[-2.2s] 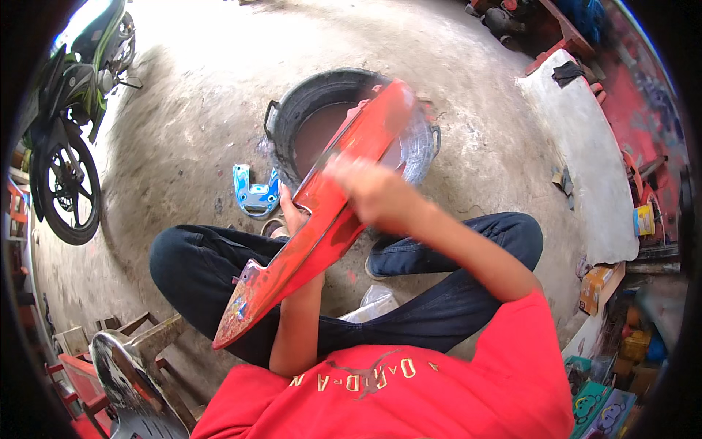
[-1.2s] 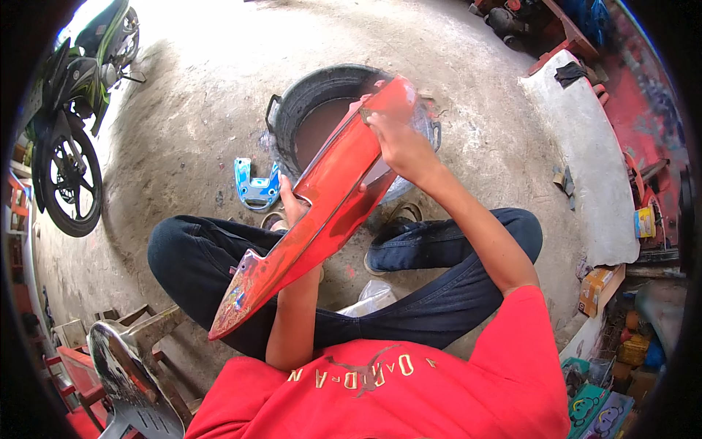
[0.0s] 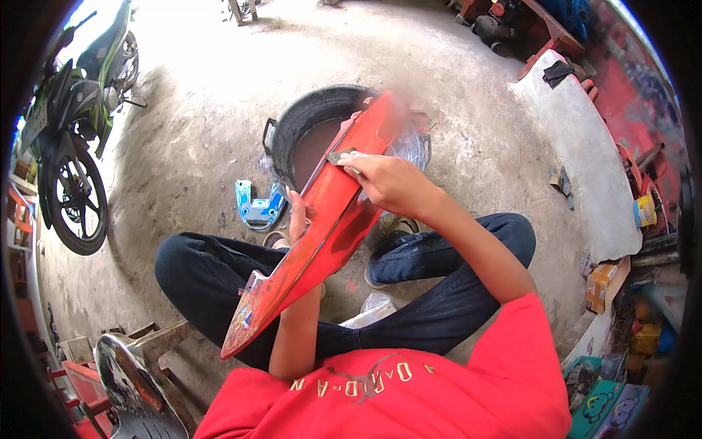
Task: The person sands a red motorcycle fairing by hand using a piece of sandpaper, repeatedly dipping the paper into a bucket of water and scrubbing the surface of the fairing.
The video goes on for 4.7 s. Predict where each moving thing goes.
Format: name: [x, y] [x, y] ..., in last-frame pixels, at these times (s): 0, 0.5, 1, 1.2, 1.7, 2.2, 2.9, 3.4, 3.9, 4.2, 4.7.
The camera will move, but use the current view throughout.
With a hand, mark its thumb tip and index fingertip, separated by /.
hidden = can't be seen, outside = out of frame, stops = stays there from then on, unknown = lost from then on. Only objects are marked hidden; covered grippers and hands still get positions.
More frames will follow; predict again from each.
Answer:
red motorcycle fairing: [322, 219] [310, 217] [290, 222] [289, 220] [300, 220] [308, 221] [313, 222] [308, 222] [309, 222] [307, 226] [316, 220]
small piece of sandpaper: [342, 158] [416, 117] [355, 202] [353, 196] [357, 86] [349, 125] [343, 131] [305, 184] [320, 162] [301, 194] [355, 132]
left hand: [289, 193]/[339, 178] [263, 199]/[315, 173] [246, 206]/[286, 179] [248, 207]/[288, 180] [259, 202]/[306, 177] [268, 203]/[316, 184] [271, 200]/[320, 185] [264, 202]/[308, 183] [269, 200]/[314, 183] [271, 202]/[314, 184] [274, 200]/[321, 181]
right hand: [360, 167]/[349, 151] [407, 118]/[405, 123] [354, 205]/[357, 205] [351, 194]/[355, 196] [359, 99]/[355, 96] [350, 166]/[336, 144] [352, 171]/[337, 149] [330, 206]/[307, 188] [336, 196]/[318, 173] [333, 206]/[313, 180] [348, 173]/[333, 148]

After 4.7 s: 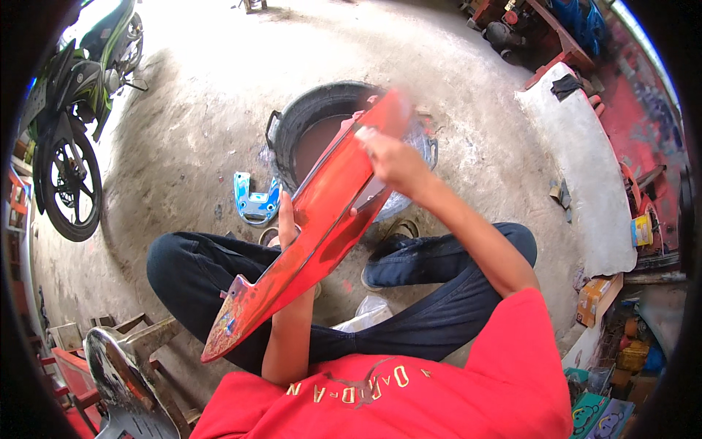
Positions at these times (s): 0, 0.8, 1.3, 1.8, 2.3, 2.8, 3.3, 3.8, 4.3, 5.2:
small piece of sandpaper: [362, 133] [326, 160] [309, 192] [363, 132] [340, 154] [321, 171] [302, 184] [362, 136] [311, 196] [355, 142]
left hand: [274, 200]/[324, 182] [275, 198]/[322, 183] [268, 200]/[316, 181] [270, 198]/[325, 183] [266, 200]/[320, 181] [263, 203]/[312, 183] [264, 203]/[308, 183] [273, 201]/[324, 187] [265, 207]/[315, 188] [276, 205]/[325, 189]
right hand: [352, 175]/[338, 148] [344, 191]/[328, 166] [342, 207]/[320, 187] [360, 171]/[345, 150] [350, 183]/[337, 159] [348, 191]/[329, 172] [329, 200]/[311, 185] [359, 172]/[345, 153] [347, 212]/[325, 194] [354, 185]/[344, 161]

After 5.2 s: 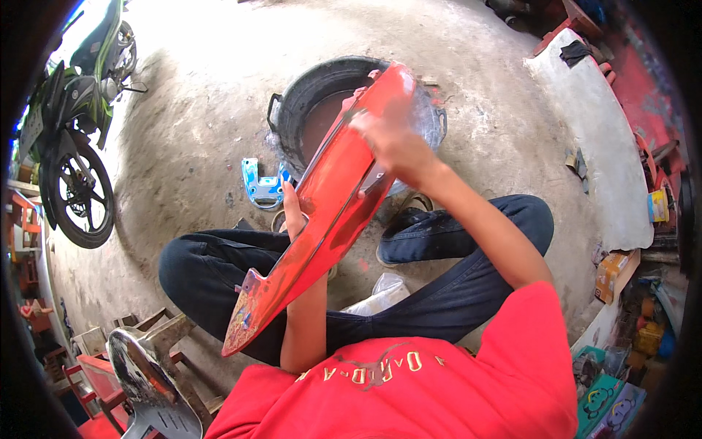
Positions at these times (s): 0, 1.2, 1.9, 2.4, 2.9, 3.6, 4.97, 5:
small piece of sandpaper: [358, 117] [324, 159] [335, 147] [324, 159] [359, 110] [355, 120] [356, 115] [335, 135]
right hand: [360, 162]/[348, 138] [355, 183]/[330, 168] [360, 174]/[339, 156] [355, 173]/[333, 154] [366, 146]/[349, 128] [355, 168]/[341, 140] [362, 150]/[347, 130] [353, 166]/[335, 145]

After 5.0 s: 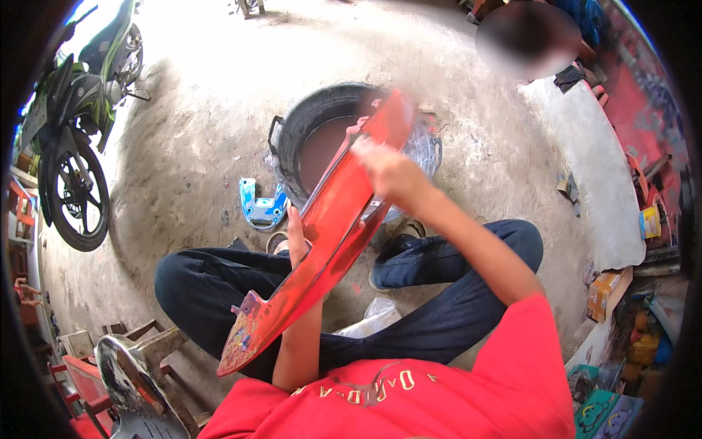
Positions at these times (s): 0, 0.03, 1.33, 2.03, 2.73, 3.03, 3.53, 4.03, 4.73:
small piece of sandpaper: [360, 142] [339, 160] [304, 218] [306, 210] [307, 201] [307, 214] [362, 141] [329, 175] [326, 181]
left hand: [283, 211]/[335, 192] [281, 211]/[331, 191] [273, 217]/[313, 194] [276, 216]/[319, 191] [282, 210]/[330, 189] [276, 214]/[322, 193] [285, 213]/[332, 193] [282, 212]/[330, 190] [278, 214]/[325, 193]
right hand: [363, 176]/[350, 155] [354, 191]/[338, 170] [341, 234]/[318, 212] [345, 222]/[320, 200] [350, 211]/[329, 193] [343, 224]/[321, 203] [362, 182]/[349, 159] [349, 207]/[333, 186] [352, 211]/[330, 193]

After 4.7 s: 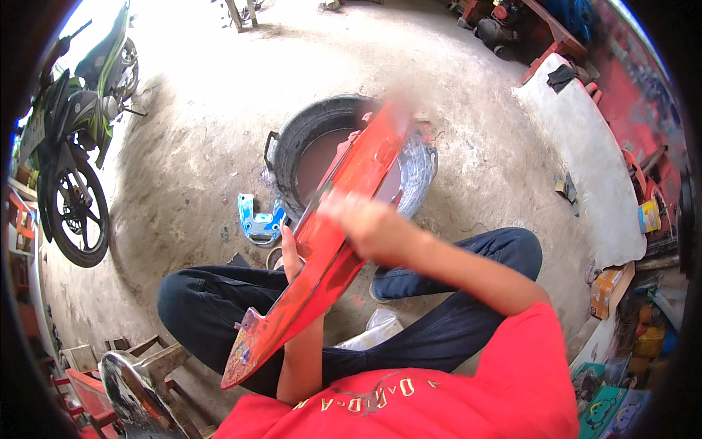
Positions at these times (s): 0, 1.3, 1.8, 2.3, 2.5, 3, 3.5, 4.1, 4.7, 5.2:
small piece of sandpaper: [322, 198] [361, 153] [302, 227] [354, 165] [308, 223] [362, 163] [314, 212] [366, 154] [342, 177] [347, 176]
right hand: [350, 227]/[327, 209] [366, 194]/[351, 171] [342, 241]/[318, 223] [367, 195]/[350, 174] [346, 238]/[324, 220] [365, 197]/[352, 175] [350, 236]/[324, 217] [371, 194]/[356, 168] [361, 206]/[344, 184] [362, 209]/[344, 190]

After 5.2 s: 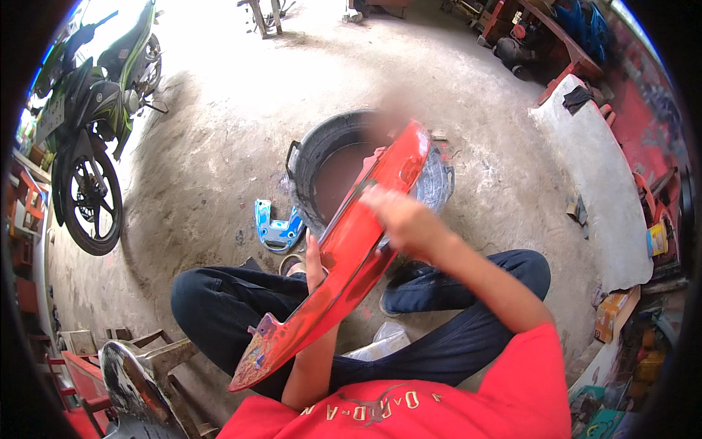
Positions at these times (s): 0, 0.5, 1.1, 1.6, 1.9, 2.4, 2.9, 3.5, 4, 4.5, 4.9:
small piece of sandpaper: [366, 191] [349, 211] [331, 234] [384, 175] [371, 178] [348, 204] [333, 225] [347, 207] [348, 212] [390, 174] [361, 197]
right hand: [379, 224]/[363, 204] [376, 230]/[358, 209] [368, 244]/[346, 227] [379, 222]/[368, 196] [378, 223]/[362, 197] [366, 238]/[348, 216] [371, 240]/[351, 220] [371, 234]/[352, 215] [371, 237]/[356, 214] [385, 208]/[373, 185] [372, 230]/[358, 209]

